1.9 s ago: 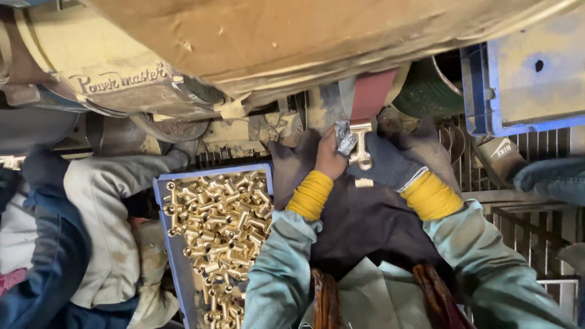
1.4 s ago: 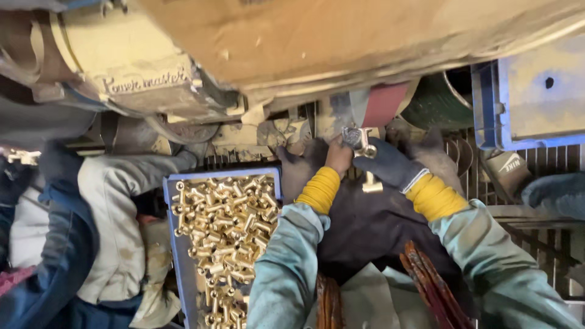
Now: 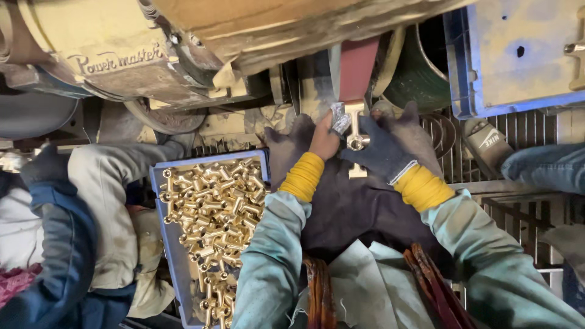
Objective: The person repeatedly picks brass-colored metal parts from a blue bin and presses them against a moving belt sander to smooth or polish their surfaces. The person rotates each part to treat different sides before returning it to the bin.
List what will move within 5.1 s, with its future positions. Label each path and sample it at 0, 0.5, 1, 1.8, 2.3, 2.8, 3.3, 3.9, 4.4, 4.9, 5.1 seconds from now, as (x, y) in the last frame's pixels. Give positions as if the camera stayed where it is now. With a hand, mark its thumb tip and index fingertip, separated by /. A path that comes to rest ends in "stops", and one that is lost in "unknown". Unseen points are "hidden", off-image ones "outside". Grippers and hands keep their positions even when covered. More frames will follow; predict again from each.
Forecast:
brass cross-shaped faucet body: (356, 142) (352, 121) (354, 147) (358, 142) (369, 153) (363, 147) (355, 128) (354, 146) (351, 124) (372, 172) (375, 181)
left hand: (344, 121)/(346, 109) (341, 118)/(347, 108) (343, 128)/(342, 119) (335, 130)/(338, 115) (349, 174)/(339, 158) (350, 139)/(347, 116) (341, 116)/(345, 109) (343, 127)/(342, 115) (336, 122)/(338, 111) (349, 153)/(346, 126) (359, 161)/(354, 140)
right hand: (345, 155)/(352, 124) (342, 123)/(340, 113) (343, 158)/(349, 127) (349, 155)/(352, 125) (370, 178)/(378, 150) (351, 159)/(362, 132) (341, 132)/(336, 125) (340, 154)/(345, 134) (339, 130)/(335, 123) (369, 183)/(357, 164) (364, 186)/(362, 165)

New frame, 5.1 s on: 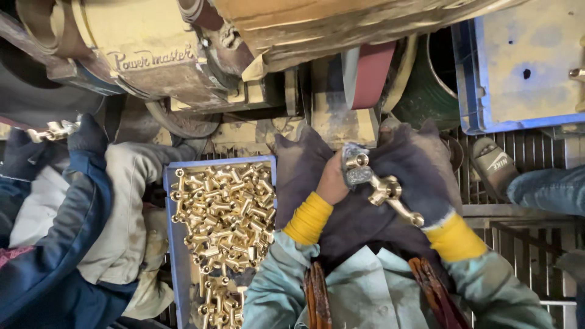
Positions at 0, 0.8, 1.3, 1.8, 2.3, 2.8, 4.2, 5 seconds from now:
brass cross-shaped faucet body: (385, 189) (365, 154) (363, 148) (360, 152) (361, 153) (397, 204) (399, 100) (398, 126)
left hand: (369, 171)/(365, 150) (351, 137)/(356, 123) (349, 135)/(352, 126) (346, 139)/(351, 131) (350, 132)/(351, 123) (364, 194)/(370, 167) (371, 130)/(374, 126) (363, 145)/(364, 132)
right hand: (374, 192)/(373, 171) (353, 163)/(357, 141) (352, 154)/(354, 139) (351, 157)/(350, 138) (352, 164)/(355, 139) (393, 195)/(387, 178) (389, 99)/(386, 94) (377, 143)/(394, 114)

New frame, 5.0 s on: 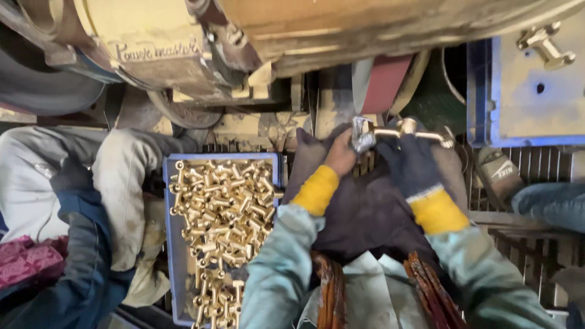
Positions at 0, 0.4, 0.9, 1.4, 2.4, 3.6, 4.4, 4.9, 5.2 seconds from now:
brass cross-shaped faucet body: (405, 132) (422, 181) (422, 166) (409, 104) (405, 120) (411, 211) (407, 99) (404, 110) (402, 120)
left hand: (368, 148)/(369, 134) (369, 191)/(366, 160) (378, 185)/(369, 153) (373, 141)/(374, 127) (369, 134)/(372, 134) (372, 197)/(379, 169) (377, 134)/(379, 129) (371, 136)/(375, 133) (368, 132)/(371, 129)
right hand: (382, 148)/(402, 120) (410, 173)/(413, 151) (437, 151)/(421, 138) (408, 103)/(403, 96) (381, 132)/(395, 110) (418, 181)/(383, 183) (401, 95)/(394, 93) (404, 109)/(399, 104) (380, 132)/(393, 119)

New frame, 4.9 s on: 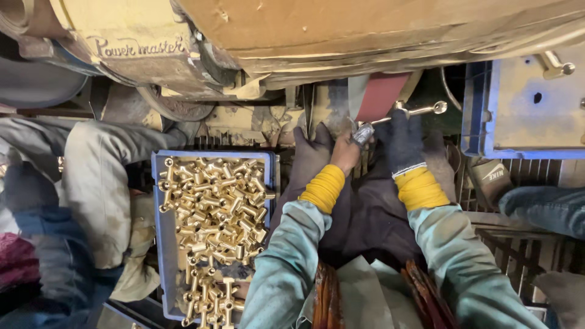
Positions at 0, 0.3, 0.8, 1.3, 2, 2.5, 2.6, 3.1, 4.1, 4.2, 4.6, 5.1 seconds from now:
brass cross-shaped faucet body: (399, 112) (397, 122) (410, 186) (416, 185) (403, 106) (403, 115) (399, 115) (395, 126) (369, 193) (346, 190) (219, 209) (179, 214)
left hand: (365, 136)/(370, 133) (363, 132)/(365, 129) (350, 184)/(355, 152) (370, 201)/(362, 163) (368, 136)/(367, 129) (367, 134)/(370, 134) (366, 134)/(369, 135) (361, 133)/(364, 134) (327, 200)/(333, 193) (302, 198)/(312, 193) (219, 233)/(230, 225) (184, 251)/(193, 241)
right hand: (399, 112)/(395, 107) (374, 134)/(388, 121) (392, 184)/(411, 155) (447, 174)/(425, 148) (401, 107)/(399, 95) (403, 113)/(397, 110) (399, 116)/(395, 110) (391, 122)/(384, 118) (366, 213)/(361, 190) (364, 209)/(359, 187) (368, 202)/(362, 181) (365, 200)/(361, 180)

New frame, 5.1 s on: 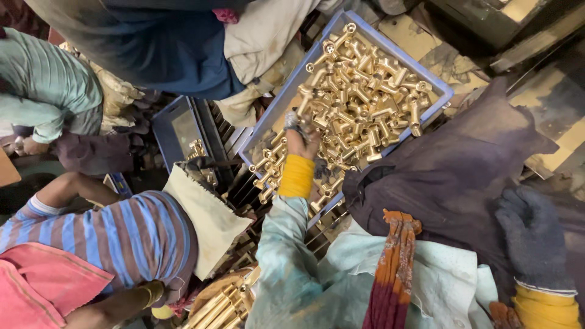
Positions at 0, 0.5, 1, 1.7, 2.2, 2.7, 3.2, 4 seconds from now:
brass cross-shaped faucet body: (313, 86) (305, 103) stops
left hand: (292, 119)/(304, 117) (355, 115)/(369, 115) (503, 135)/(503, 149) (507, 135)/(505, 146) (536, 205)/outside (575, 155)/outside (546, 147)/(565, 140) (538, 154)/(542, 148)
right hand: (501, 214)/(517, 195) (500, 215)/(514, 196) outside outside (558, 250)/outside (542, 180)/outside (559, 159)/(562, 148) (522, 179)/(565, 160)

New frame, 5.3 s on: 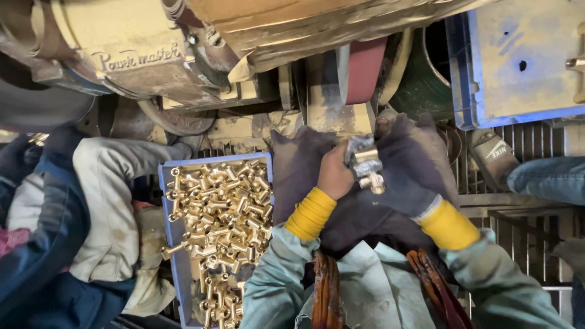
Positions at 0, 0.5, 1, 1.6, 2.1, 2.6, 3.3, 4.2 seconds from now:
brass cross-shaped faucet body: (372, 179) (362, 149) (360, 142) (356, 134) (360, 145) (376, 155) (362, 144) (362, 150)
left hand: (362, 157)/(358, 142) (351, 127)/(353, 118) (346, 128)/(350, 117) (341, 129)/(347, 125) (345, 132)/(344, 118) (352, 173)/(342, 157) (352, 131)/(351, 114) (350, 132)/(351, 121)
right hand: (358, 189)/(359, 164) (348, 157)/(350, 136) (348, 148)/(346, 135) (345, 138)/(341, 130) (348, 157)/(354, 134) (374, 186)/(385, 158) (350, 159)/(356, 131) (348, 158)/(355, 133)

